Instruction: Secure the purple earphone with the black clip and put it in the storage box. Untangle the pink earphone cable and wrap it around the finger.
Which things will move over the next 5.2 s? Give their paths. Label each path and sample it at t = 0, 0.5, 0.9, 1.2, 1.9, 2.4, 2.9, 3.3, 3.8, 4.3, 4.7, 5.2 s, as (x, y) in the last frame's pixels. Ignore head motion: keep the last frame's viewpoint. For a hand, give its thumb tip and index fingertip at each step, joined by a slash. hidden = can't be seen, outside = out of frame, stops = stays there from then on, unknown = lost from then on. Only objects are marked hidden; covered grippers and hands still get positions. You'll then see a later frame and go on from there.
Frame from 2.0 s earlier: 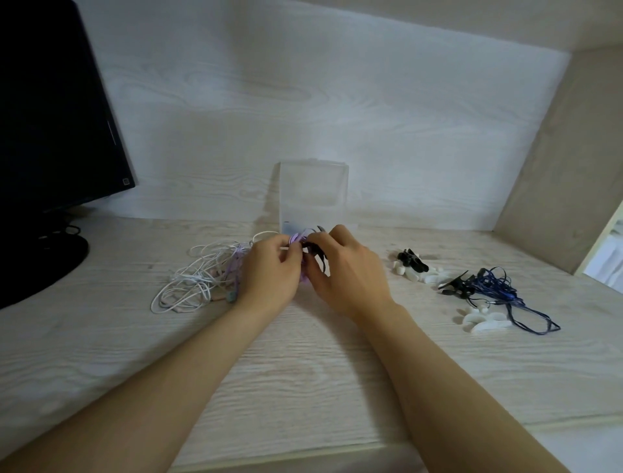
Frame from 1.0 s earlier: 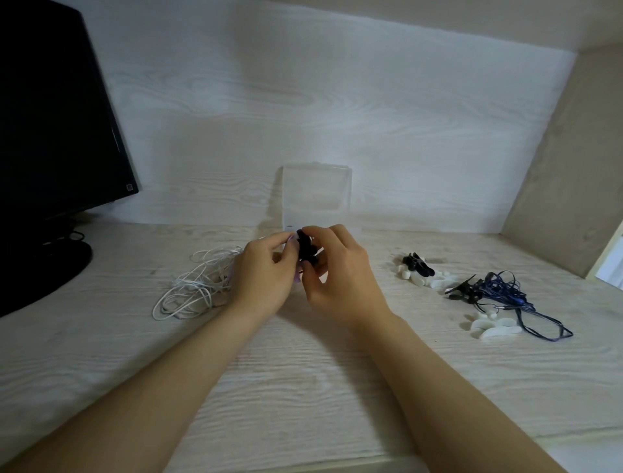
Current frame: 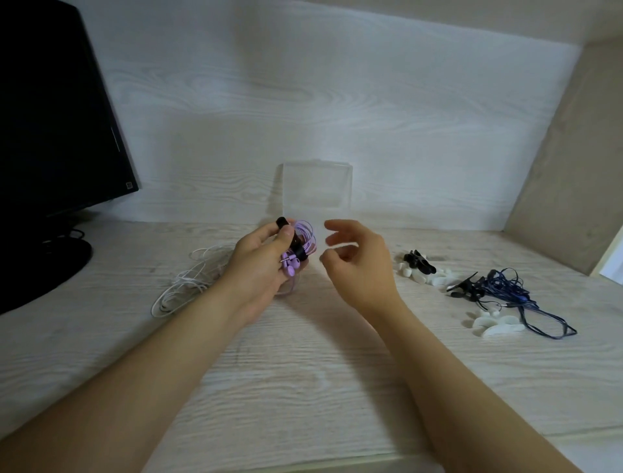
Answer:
coiled purple earphones: (300, 246) (299, 236) (301, 235) (309, 239) (314, 237) (321, 199) (325, 238) (321, 239) (313, 237) stops
black clip: (293, 240) (291, 234) (293, 238) (302, 246) (301, 236) (313, 188) hidden hidden hidden hidden hidden hidden
pinkish-lilac earphones: (237, 264) (237, 264) (237, 264) (237, 264) (237, 264) (237, 264) (237, 264) (237, 264) (237, 264) (262, 274) (265, 270) (311, 251)
tangle of white earphones: (195, 281) (195, 281) (195, 281) (195, 281) (195, 281) (195, 281) (195, 281) (195, 281) (195, 281) (237, 280) (242, 280) (210, 268)
left hand: (290, 231)/(298, 227) (284, 228)/(297, 232) (284, 227)/(298, 236) (296, 234)/(310, 240) (309, 241)/(312, 225) (322, 195)/(325, 193) (330, 222)/(322, 224) (326, 223)/(316, 222) (319, 205)/(322, 203) (263, 224)/(284, 232) (247, 232)/(270, 232) (292, 272)/(291, 252)
right hand: (328, 253)/(324, 225) (300, 260)/(308, 259) (313, 248)/(316, 254) (319, 240)/(323, 251) (318, 250)/(309, 232) (351, 249)/(339, 229) (355, 243)/(355, 221) (350, 243)/(352, 220) (341, 246)/(340, 234) (274, 278)/(286, 260) (306, 244)/(309, 248) (374, 220)/(365, 220)

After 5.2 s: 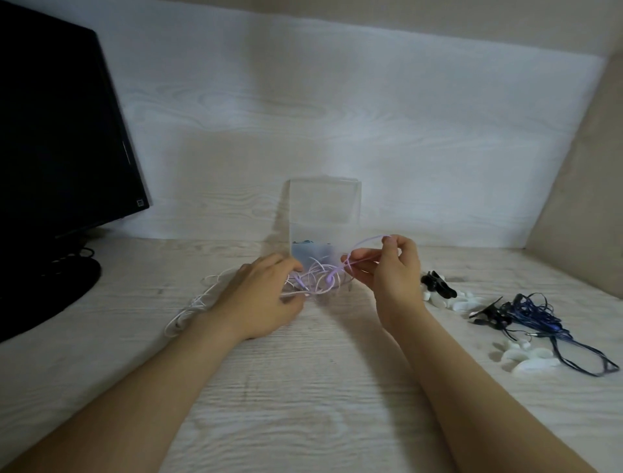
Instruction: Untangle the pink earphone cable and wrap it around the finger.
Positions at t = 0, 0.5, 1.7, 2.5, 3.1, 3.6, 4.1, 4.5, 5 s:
pinkish-lilac earphones: (324, 276) (331, 269) (344, 274) (322, 289) (331, 291) (344, 285) (326, 293) (323, 308) (330, 278)
tangle of white earphones: (219, 295) (208, 300) (219, 305) (267, 305) (270, 306) (214, 306) (206, 306) stops
left hand: (304, 296)/(303, 274) (276, 286)/(284, 272) (328, 277)/(326, 289) (255, 238)/(258, 247) (270, 277)/(253, 236) (316, 293)/(318, 298) (280, 275)/(296, 270) (286, 281)/(301, 268) (312, 299)/(289, 255)
right hand: (390, 241)/(380, 240) (406, 242)/(398, 236) (397, 229)/(382, 234) (345, 263)/(346, 273) (359, 251)/(363, 248) (403, 218)/(400, 217) (368, 272)/(366, 274) (328, 256)/(322, 263) (360, 224)/(343, 235)

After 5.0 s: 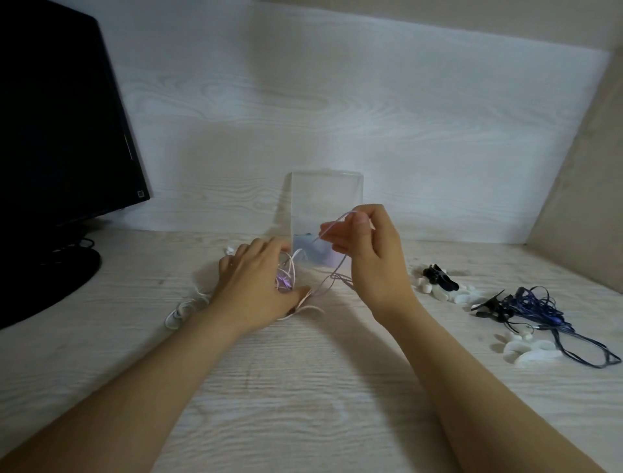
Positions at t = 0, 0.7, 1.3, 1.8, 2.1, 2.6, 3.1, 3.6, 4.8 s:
pinkish-lilac earphones: (332, 270) (345, 267) (327, 287) (320, 288) (331, 268) (354, 280) (354, 284) (351, 287) (357, 305)
tangle of white earphones: (209, 295) (275, 283) (270, 285) (226, 280) (217, 280) (218, 280) (223, 288) stops
left hand: (314, 290)/(291, 246) (265, 278)/(258, 255) (247, 271)/(232, 239) (289, 270)/(303, 265) (307, 280)/(301, 269) (289, 271)/(288, 252) (294, 295)/(334, 275) (337, 288)/(336, 296) (336, 286)/(337, 277)
right hand: (363, 214)/(346, 225) (398, 213)/(392, 215) (355, 270)/(352, 277) (341, 267)/(331, 273) (339, 239)/(331, 251) (408, 205)/(396, 207) (401, 204)/(389, 209) (399, 206)/(388, 211) (370, 277)/(356, 264)

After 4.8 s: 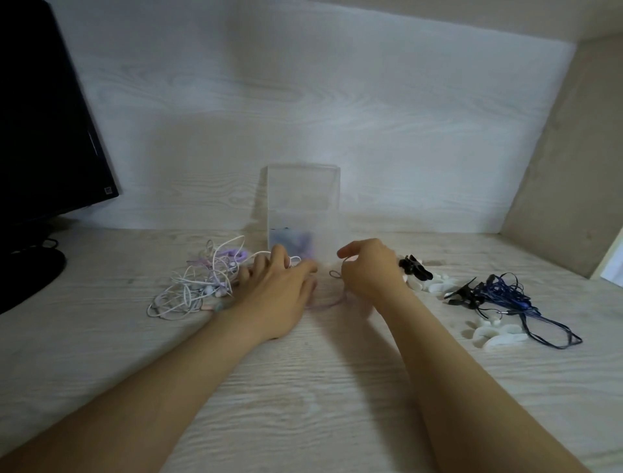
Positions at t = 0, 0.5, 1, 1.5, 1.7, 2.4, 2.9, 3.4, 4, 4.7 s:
pinkish-lilac earphones: (333, 297) (325, 294) (307, 300) (361, 268) (294, 263) (309, 242) (284, 265) (285, 257) (324, 239) (297, 255)
tangle of white earphones: (202, 285) (196, 286) (251, 279) (244, 276) (241, 276) (238, 277) (236, 283) (244, 287) (255, 283) (232, 293)
left hand: (311, 279)/(313, 271) (263, 250)/(263, 253) (263, 252)/(254, 246) (250, 273)/(226, 253) (247, 266)/(223, 251) (224, 251)/(220, 259) (221, 249)/(220, 261) (250, 259)/(264, 250) (267, 266)/(270, 279) (284, 237)/(298, 252)
right hand: (345, 269)/(332, 256) (362, 265)/(351, 263) (332, 257)/(317, 245) (285, 276)/(296, 287) (305, 240)/(301, 254) (383, 205)/(369, 206) (312, 257)/(301, 258) (311, 231)/(309, 236) (359, 196)/(345, 203) (301, 216)/(292, 221)

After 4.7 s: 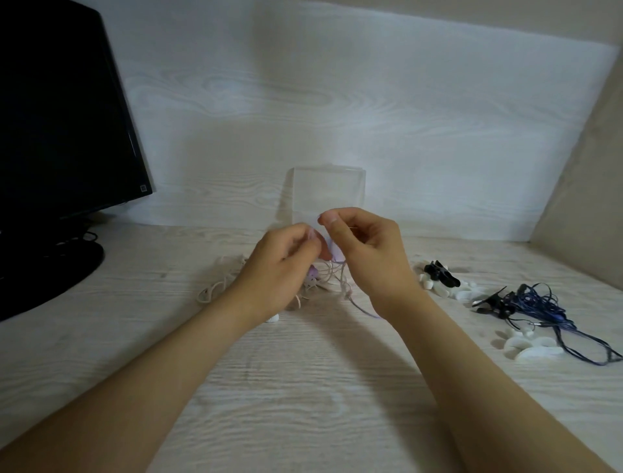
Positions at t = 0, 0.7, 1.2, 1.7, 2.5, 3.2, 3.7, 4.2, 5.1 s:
pinkish-lilac earphones: (326, 257) (312, 256) (298, 242) (278, 251) (308, 253) (293, 247) (299, 251) (299, 256) (301, 248)
left hand: (314, 238)/(327, 254) (285, 222)/(290, 242) (233, 207)/(251, 214) (245, 209)/(263, 222) (305, 237)/(327, 250) (292, 224)/(311, 230) (292, 243)/(314, 241) (303, 243)/(322, 258) (285, 259)/(320, 254)
right hand: (332, 218)/(322, 222) (363, 248)/(341, 239) (343, 277)/(326, 270) (344, 240)/(350, 265) (340, 222)/(331, 233) (313, 271)/(310, 279) (314, 255)/(313, 272) (349, 223)/(342, 231) (330, 238)/(323, 256)

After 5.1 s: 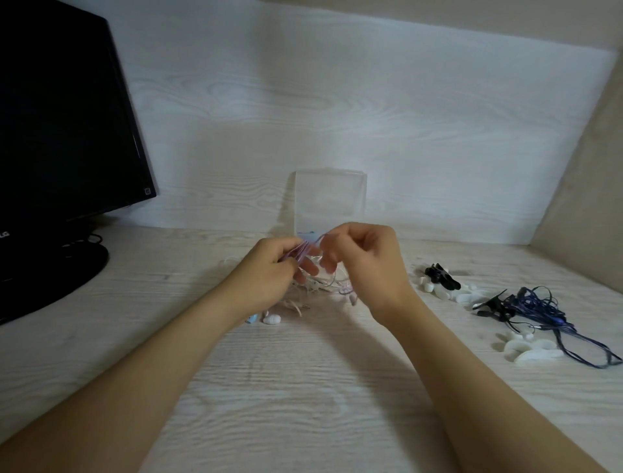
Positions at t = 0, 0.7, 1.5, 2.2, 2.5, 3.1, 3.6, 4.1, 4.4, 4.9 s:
pinkish-lilac earphones: (303, 251) (307, 238) (308, 246) (302, 237) (311, 249) (268, 229) (275, 217) (299, 251) (300, 250) (290, 242)
left hand: (287, 262)/(321, 256) (302, 244)/(328, 221) (307, 239)/(314, 265) (295, 239)/(316, 238) (309, 246)/(317, 269) (236, 224)/(251, 226) (246, 227)/(259, 234) (298, 229)/(288, 253) (299, 227)/(293, 251) (291, 213)/(313, 220)
right hand: (332, 241)/(325, 259) (321, 260)/(326, 279) (342, 222)/(335, 228) (304, 266)/(310, 289) (320, 251)/(318, 259) (345, 272)/(324, 276) (383, 218)/(368, 237) (366, 243)/(372, 274) (347, 226)/(337, 235) (317, 256)/(325, 277)

